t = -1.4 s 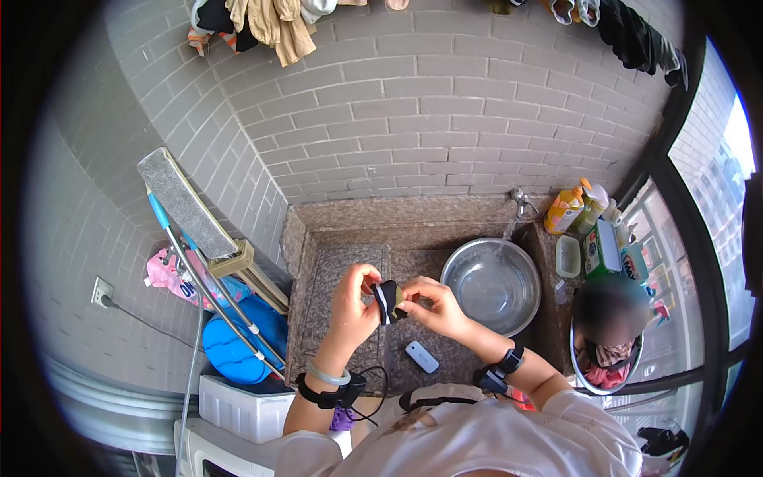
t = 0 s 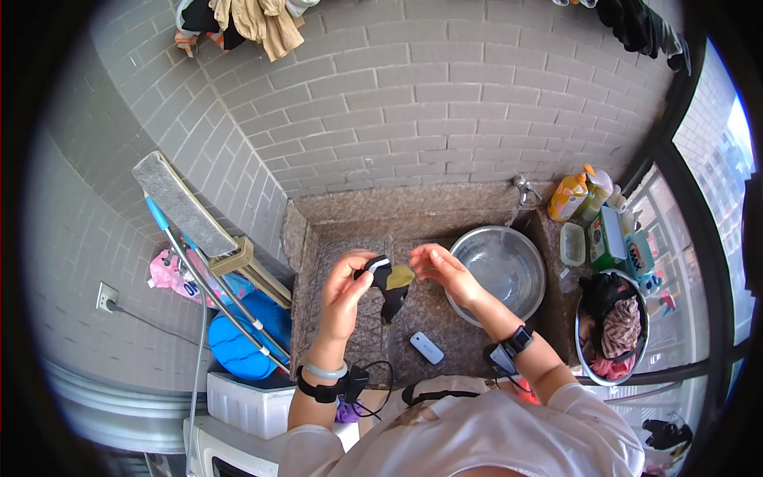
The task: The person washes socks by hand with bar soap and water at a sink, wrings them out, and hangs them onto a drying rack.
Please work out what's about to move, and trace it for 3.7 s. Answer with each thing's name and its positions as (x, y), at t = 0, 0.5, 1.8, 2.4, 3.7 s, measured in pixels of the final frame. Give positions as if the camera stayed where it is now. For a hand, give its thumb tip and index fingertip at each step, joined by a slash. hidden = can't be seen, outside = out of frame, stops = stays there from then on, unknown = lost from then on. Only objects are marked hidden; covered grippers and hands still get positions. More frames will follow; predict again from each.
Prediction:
black and olive sock: (390, 284) (397, 293) (413, 265) (391, 284) (440, 283)
left hand: (368, 276)/(373, 268) (344, 262)/(353, 262) (399, 286)/(401, 285) (373, 282)/(376, 277) (403, 265)/(397, 241)
right hand: (430, 259)/(411, 259) (409, 270)/(401, 272) (432, 241)/(420, 239) (413, 289)/(414, 287) (434, 246)/(433, 242)

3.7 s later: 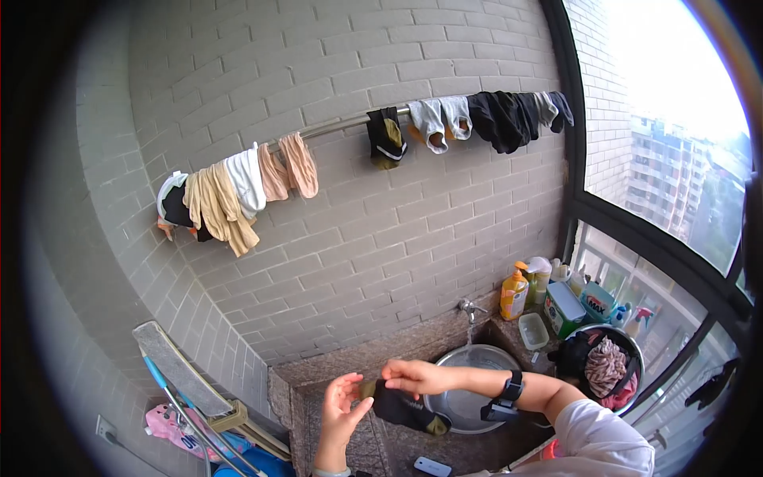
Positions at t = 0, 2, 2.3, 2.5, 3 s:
black and olive sock: (403, 408) hidden hidden hidden (346, 147)

